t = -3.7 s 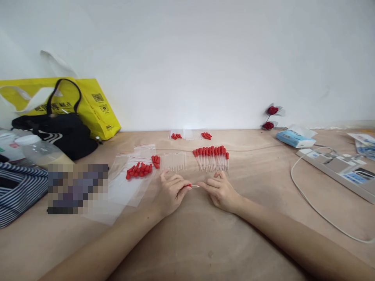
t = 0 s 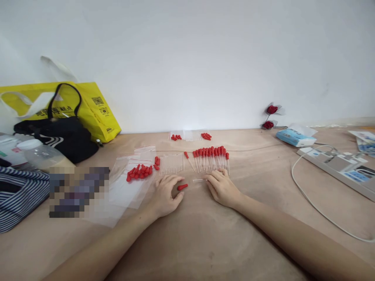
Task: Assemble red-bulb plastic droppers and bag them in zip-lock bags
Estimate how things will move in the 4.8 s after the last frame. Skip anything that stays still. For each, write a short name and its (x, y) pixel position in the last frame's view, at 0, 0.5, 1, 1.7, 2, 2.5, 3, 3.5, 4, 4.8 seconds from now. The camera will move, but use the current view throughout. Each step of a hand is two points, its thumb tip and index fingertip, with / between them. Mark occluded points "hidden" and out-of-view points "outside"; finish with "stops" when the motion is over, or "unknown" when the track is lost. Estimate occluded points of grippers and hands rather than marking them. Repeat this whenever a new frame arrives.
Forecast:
red rubber bulb: (182, 187) (185, 184) (185, 185) (189, 193) (188, 191) (187, 168) (190, 155) stops
clear dropper tube: (200, 180) (197, 183) (195, 186) (196, 191) (195, 189) (195, 174) hidden hidden hidden (194, 163)
red rubber bulb: (156, 160) (156, 160) (156, 160) (156, 160) (156, 160) (156, 160) (156, 160) (156, 160) (167, 168) (186, 184)
left hand: (181, 191)/(185, 184) (185, 184)/(188, 185) (186, 185)/(189, 187) (190, 192)/(192, 196) (189, 190)/(191, 193) (179, 180)/(179, 168) (178, 182)/(178, 172) (179, 183)/(178, 176) (158, 157)/(157, 162) (184, 184)/(187, 183)
right hand: (208, 183)/(203, 182) (205, 185)/(199, 181) (205, 188)/(195, 184) (204, 190)/(196, 190) (201, 189)/(195, 189) (203, 180)/(196, 174) (192, 160)/(193, 163) (191, 161)/(192, 160) (186, 161)/(187, 161) (211, 173)/(202, 168)

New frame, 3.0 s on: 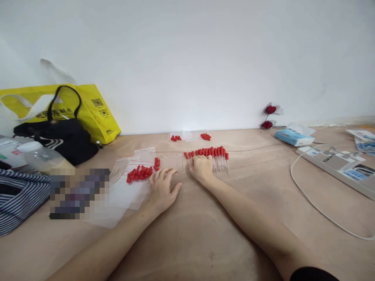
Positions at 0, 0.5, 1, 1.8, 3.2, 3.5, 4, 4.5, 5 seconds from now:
red rubber bulb: (156, 161) (156, 161) (166, 169) (186, 184) (187, 182) (187, 184) (189, 191) (189, 190) (187, 168)
clear dropper tube: hidden hidden hidden (202, 169) (197, 182) (196, 184) (196, 189) (195, 189) (196, 173)
left hand: (178, 183)/(177, 172) (179, 183)/(178, 177) (158, 157)/(157, 163) (184, 184)/(187, 183) (187, 184)/(191, 183) (187, 184)/(191, 184) (190, 191)/(192, 194) (190, 190)/(192, 193) (180, 181)/(179, 171)
right hand: (192, 161)/(193, 164) (190, 162)/(192, 161) (185, 162)/(187, 162) (211, 173)/(201, 168) (206, 184)/(202, 184) (205, 188)/(200, 188) (208, 189)/(199, 190) (202, 189)/(197, 189) (201, 178)/(197, 175)

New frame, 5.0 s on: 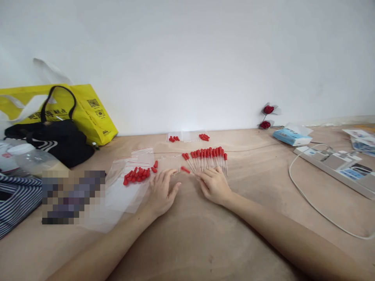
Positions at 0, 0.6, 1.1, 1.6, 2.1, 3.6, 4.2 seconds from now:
red rubber bulb: (185, 169) (191, 155) hidden hidden hidden hidden hidden
red rubber bulb: (156, 164) (156, 164) (156, 164) (168, 173) (181, 182) (184, 186) (186, 193)
clear dropper tube: hidden hidden hidden hidden (196, 171) (195, 185) (197, 192)
left hand: (178, 183)/(177, 173) (179, 187)/(179, 179) (161, 166)/(158, 165) (158, 163)/(153, 172) (178, 183)/(180, 185) (185, 188)/(189, 187) (188, 193)/(189, 197)
right hand: (200, 179)/(195, 177) (196, 162)/(198, 158) (185, 163)/(187, 166) (178, 162)/(180, 164) (196, 172)/(195, 174) (206, 188)/(200, 189) (207, 190)/(201, 192)

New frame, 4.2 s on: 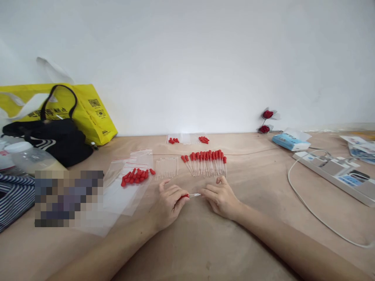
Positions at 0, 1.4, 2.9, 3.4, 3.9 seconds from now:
red rubber bulb: (185, 196) (191, 161) hidden hidden hidden
clear dropper tube: (196, 195) (196, 167) hidden hidden hidden
red rubber bulb: (152, 172) (152, 172) hidden (182, 196) (184, 191)
clear dropper tube: hidden hidden hidden (209, 180) (203, 188)
left hand: (187, 196)/(188, 200) (172, 183)/(171, 175) (156, 169)/(157, 172) (180, 202)/(187, 197) (184, 192)/(187, 192)
right hand: (207, 194)/(200, 195) (198, 170)/(197, 170) (181, 163)/(182, 164) (221, 187)/(210, 181) (210, 192)/(203, 189)

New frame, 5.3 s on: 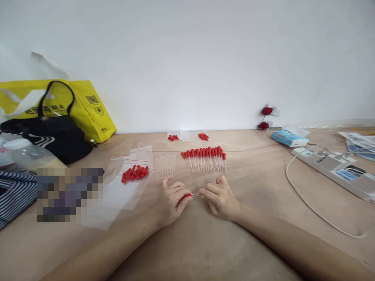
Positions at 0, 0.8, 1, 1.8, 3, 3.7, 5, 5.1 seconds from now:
red rubber bulb: (187, 196) (184, 181) (193, 157) hidden hidden hidden hidden hidden
clear dropper tube: (197, 195) (193, 184) (197, 164) hidden hidden hidden hidden hidden
red rubber bulb: hidden hidden hidden hidden (173, 186) (184, 187) (187, 196) (187, 197)
clear dropper tube: hidden hidden hidden hidden (175, 154) (204, 183) (197, 195) (196, 196)
left hand: (190, 196)/(191, 199) (182, 183)/(181, 171) (176, 179)/(170, 165) (169, 173)/(167, 169) (175, 187)/(169, 191) (185, 189)/(188, 189) (190, 196)/(191, 200) (190, 196)/(192, 200)
right hand: (207, 195)/(199, 195) (200, 189)/(196, 187) (200, 170)/(197, 166) (189, 159)/(189, 159) (176, 158)/(178, 160) (213, 187)/(207, 186) (206, 195)/(200, 196) (204, 196)/(200, 197)

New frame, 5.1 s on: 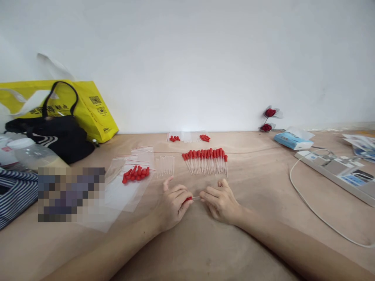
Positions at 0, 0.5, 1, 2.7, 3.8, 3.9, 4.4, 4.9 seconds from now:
red rubber bulb: (188, 199) (189, 196) (190, 156) hidden hidden hidden hidden hidden
red rubber bulb: hidden hidden hidden hidden (187, 187) (187, 187) (188, 193) (188, 195)
left hand: (191, 199)/(193, 203) (190, 195)/(192, 198) (173, 181)/(171, 172) (143, 162)/(139, 166) (189, 188)/(192, 189) (188, 188)/(191, 188) (189, 193)/(191, 197) (191, 194)/(191, 198)
right hand: (206, 198)/(202, 200) (202, 198)/(198, 196) (192, 165)/(191, 160) (173, 161)/(175, 163) (206, 192)/(198, 188) (205, 192)/(197, 188) (208, 192)/(195, 190) (207, 194)/(197, 194)

